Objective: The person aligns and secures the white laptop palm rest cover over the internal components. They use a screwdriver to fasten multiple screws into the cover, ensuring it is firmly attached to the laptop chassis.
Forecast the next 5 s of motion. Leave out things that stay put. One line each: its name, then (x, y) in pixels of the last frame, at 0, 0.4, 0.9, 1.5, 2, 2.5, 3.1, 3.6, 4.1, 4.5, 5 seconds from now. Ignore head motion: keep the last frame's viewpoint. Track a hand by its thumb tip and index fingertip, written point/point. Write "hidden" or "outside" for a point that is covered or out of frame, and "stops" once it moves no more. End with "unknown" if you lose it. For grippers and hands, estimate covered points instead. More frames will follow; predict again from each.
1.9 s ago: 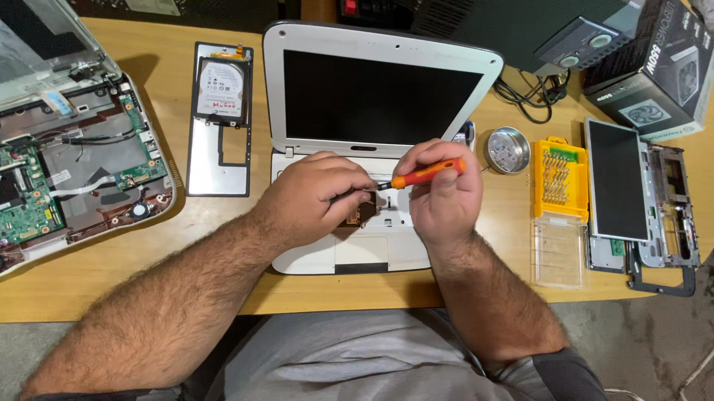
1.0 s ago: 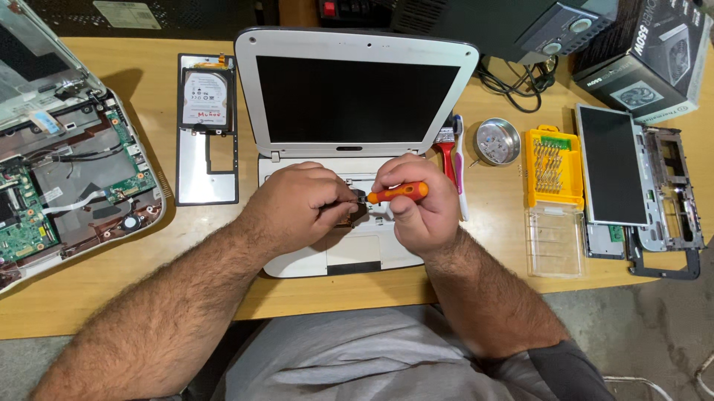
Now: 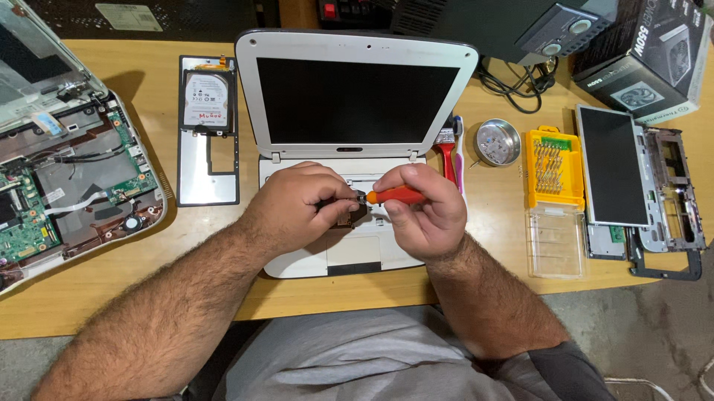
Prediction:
red and orange screwdriver: (395, 195) (392, 197) (388, 201) (398, 183) (333, 224) (393, 199) (373, 214) stops
left hand: (352, 203)/(352, 202) (352, 205)/(353, 204) (355, 207)/(353, 201) (253, 175)/(254, 164) (271, 199)/(278, 171) (276, 206)/(280, 179) (271, 206)/(276, 174) stops
right hand: (388, 201)/(403, 166) (389, 202)/(402, 169) (377, 214)/(389, 181) (389, 194)/(432, 167) (341, 242)/(337, 208) (409, 213)/(410, 183) (378, 227)/(380, 212) (373, 228)/(375, 213) (373, 227)/(377, 216) (379, 229)/(367, 215) (368, 249)/(377, 228)

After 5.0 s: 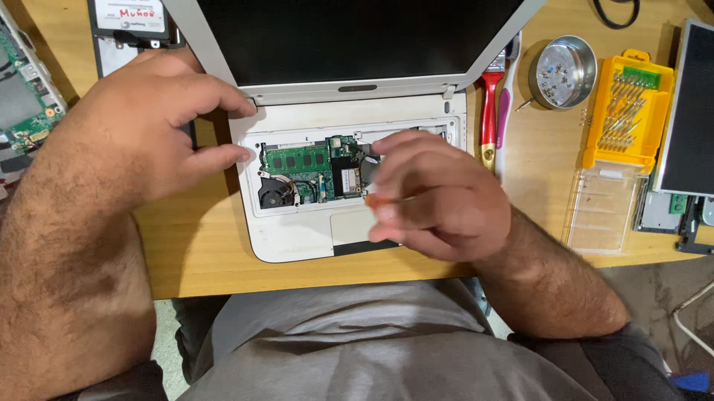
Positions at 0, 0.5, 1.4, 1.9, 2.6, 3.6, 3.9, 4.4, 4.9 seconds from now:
red and orange screwdriver: (377, 202) (373, 203) (398, 194) (376, 224) (379, 212) (382, 205) (386, 207) (382, 207) (552, 212)
left hand: (243, 160)/(248, 111) (245, 158)/(250, 113) (247, 162)/(252, 114) (232, 101)/(222, 94) (216, 84)/(177, 79) (222, 89)/(200, 79) (223, 88)/(200, 87) (219, 89)/(196, 91) (209, 76)/(196, 68)
right hand: (370, 241)/(384, 218) (388, 222)/(385, 211) (357, 224)/(387, 212) (353, 238)/(382, 239) (369, 237)/(398, 231) (377, 223)/(390, 210) (369, 230)/(403, 212) (371, 235)/(388, 213) (373, 224)/(374, 208)

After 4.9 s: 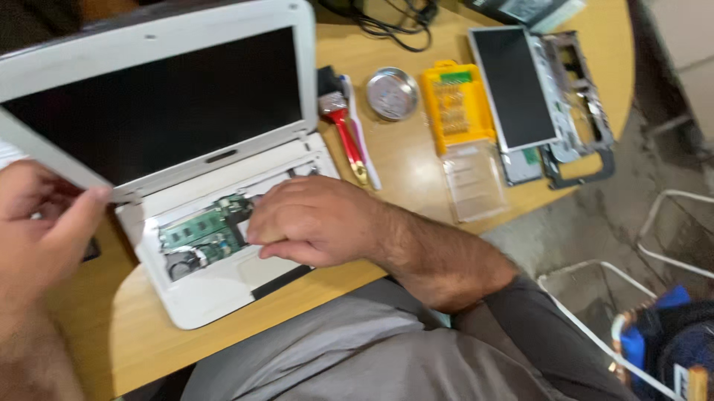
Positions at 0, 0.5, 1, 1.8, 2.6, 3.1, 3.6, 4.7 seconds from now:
red and orange screwdriver: (398, 195) (511, 160) (509, 164) (288, 174) (290, 192) (284, 199) stops
left hand: (103, 187)/(89, 185) (102, 182)/(95, 185) (34, 178)/(47, 183) (262, 213)/(258, 198) (258, 208)/(252, 208) (261, 209)/(253, 213) stops
right hand: (260, 255)/(255, 242) (526, 153)/(545, 149) (517, 156)/(532, 153) (309, 174)/(325, 155) (313, 202)/(322, 183) (302, 210)/(305, 190) (300, 210)/(304, 190) (298, 217)/(302, 197)

